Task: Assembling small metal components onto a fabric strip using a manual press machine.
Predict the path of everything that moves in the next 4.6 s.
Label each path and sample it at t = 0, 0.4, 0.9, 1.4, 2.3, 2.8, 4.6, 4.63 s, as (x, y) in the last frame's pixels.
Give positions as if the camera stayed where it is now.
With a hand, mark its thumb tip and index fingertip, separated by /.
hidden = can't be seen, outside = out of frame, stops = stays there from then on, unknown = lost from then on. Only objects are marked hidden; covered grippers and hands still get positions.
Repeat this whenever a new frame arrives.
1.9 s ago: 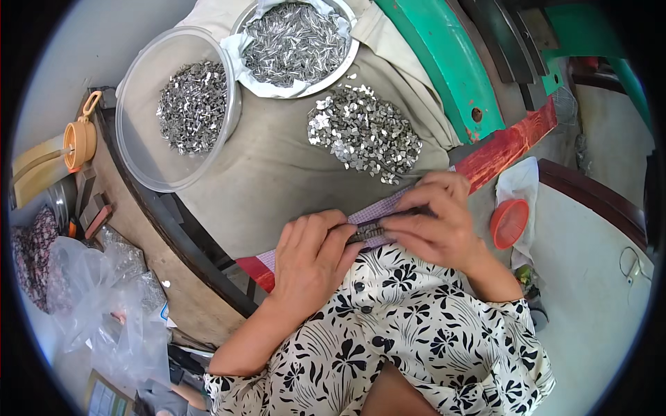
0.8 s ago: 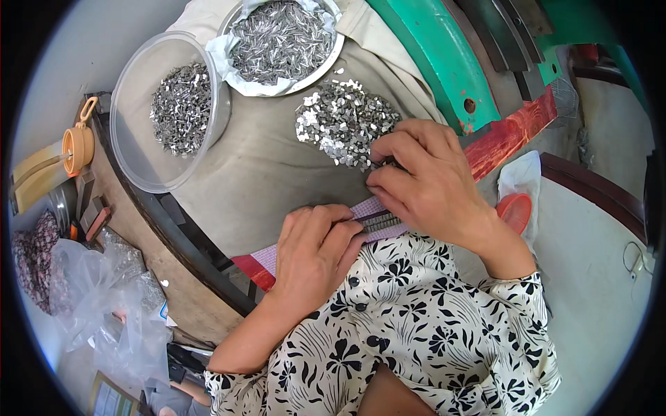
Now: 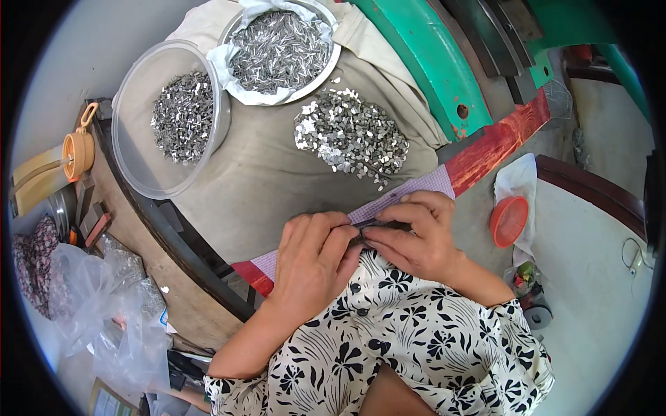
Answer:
left hand: (352, 249)/(352, 233) (346, 218)/(351, 210) (373, 195)/(373, 188) (344, 203)/(335, 203) (343, 207)/(339, 202) (340, 215)/(338, 209) (335, 247)/(329, 231) (337, 242)/(331, 227)
right hand: (376, 242)/(374, 232) (404, 202)/(407, 192) (401, 213)/(405, 203) (381, 240)/(378, 229) (388, 195)/(387, 185) (375, 193)/(378, 184) (376, 196)/(374, 187) (377, 197)/(374, 187)

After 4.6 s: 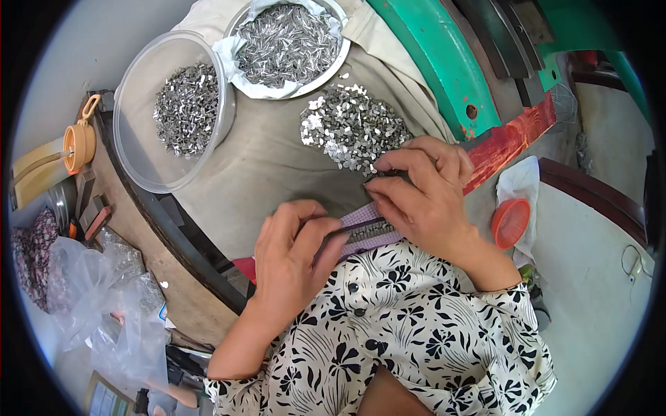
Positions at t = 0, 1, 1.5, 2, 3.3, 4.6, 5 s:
left hand: (340, 240)/(335, 225) (355, 195)/(351, 186) (351, 191)/(350, 182) (342, 195)/(341, 185) (363, 248)/(362, 226) (360, 252)/(357, 233) (357, 249)/(354, 231)
right hand: (381, 195)/(379, 186) (391, 240)/(387, 233) (386, 190)/(382, 179) (380, 190)/(379, 178) (402, 220)/(398, 210) (387, 196)/(384, 184) (372, 187)/(370, 182)

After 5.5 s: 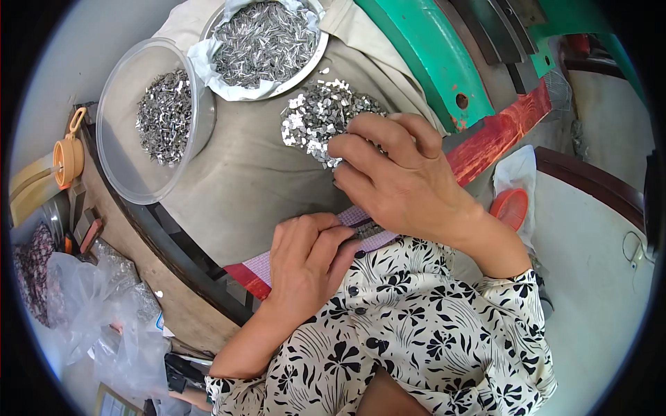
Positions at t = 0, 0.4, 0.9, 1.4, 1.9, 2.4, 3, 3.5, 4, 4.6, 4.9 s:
slotted dark metal jig bar: (365, 229) (365, 230) (371, 225) (366, 230) (362, 231) (351, 236) (333, 218) (329, 219) (319, 223) stops
pinch of small metal pins: hidden hidden hidden hidden hidden hidden hidden hidden (249, 78) (258, 38) (261, 25)
left hand: (349, 246)/(347, 233) (351, 248)/(348, 235) (360, 243)/(359, 232) (357, 250)/(352, 234) (354, 254)/(352, 234) (320, 265)/(312, 243) (303, 245)/(290, 226) (302, 241)/(295, 230) (259, 213)/(231, 192) (233, 81)/(213, 42) (259, 43)/(250, 28)
right hand: (351, 181)/(355, 175) (365, 198)/(368, 193) (393, 237)/(388, 228) (386, 237)/(381, 233) (382, 240)/(379, 230) (404, 232)/(401, 216) (389, 217)/(382, 196) (330, 83)/(329, 70) (266, 69)/(259, 65) (257, 47)/(264, 42) (265, 19)/(265, 30)

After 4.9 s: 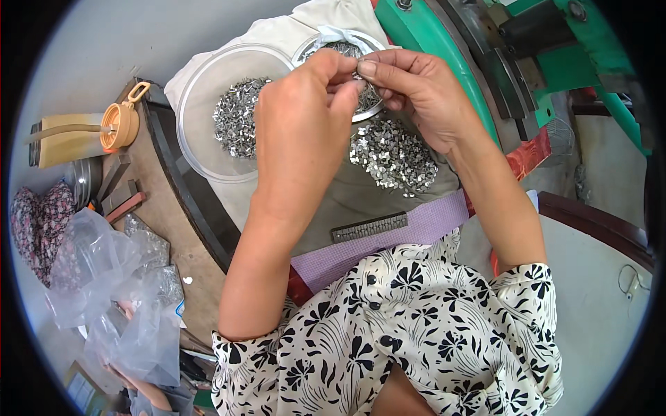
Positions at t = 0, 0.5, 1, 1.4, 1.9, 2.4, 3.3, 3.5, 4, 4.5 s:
slotted dark metal jig bar: (369, 227) (369, 227) (369, 227) (369, 227) (369, 227) (367, 229) (348, 235) stops
left hand: (356, 81)/(349, 68) (349, 81)/(342, 83) (356, 83)/(364, 77) (348, 103)/(344, 93) (324, 239)/(326, 224) (329, 255)/(334, 236) (331, 253)/(326, 236) stops
right hand: (362, 65)/(354, 71) (363, 69)/(349, 70) (372, 63)/(358, 72) (357, 76)/(360, 85) (367, 200)/(367, 194) (363, 208)/(366, 201) (341, 233)/(344, 224) (337, 235)/(342, 227) (337, 237)/(341, 227) (344, 236)/(344, 223)

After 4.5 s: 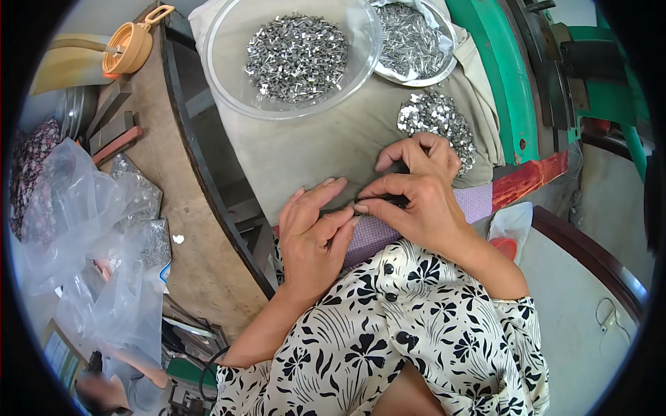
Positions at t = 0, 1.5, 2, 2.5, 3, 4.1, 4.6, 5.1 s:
slotted dark metal jig bar: (369, 206) (380, 206) (382, 207) (388, 207) (390, 207) (391, 206) stops
right hand: (368, 209)/(370, 195) (388, 207)/(390, 195) (390, 206)/(393, 193) (409, 206)/(416, 193) (418, 204)/(424, 194) (431, 201)/(432, 191) (435, 206)/(436, 196) (437, 197)/(438, 189)

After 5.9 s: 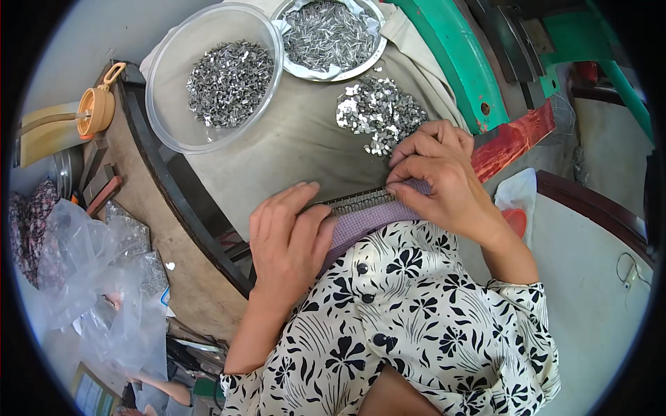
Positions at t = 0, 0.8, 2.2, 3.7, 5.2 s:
slotted dark metal jig bar: (358, 202) (354, 203) (340, 204) (369, 215) (372, 212)
flat gray metal cover strip: (485, 137) (476, 143) (350, 210) (370, 218) (376, 216)
left hand: (326, 222)/(321, 209) (315, 230)/(303, 214) (326, 221)/(314, 225) (332, 237)/(332, 217) (337, 235)/(343, 216)
right hand: (396, 191)/(400, 183) (472, 166)/(479, 142) (380, 221)/(371, 199) (407, 214)/(408, 200) (423, 214)/(416, 201)

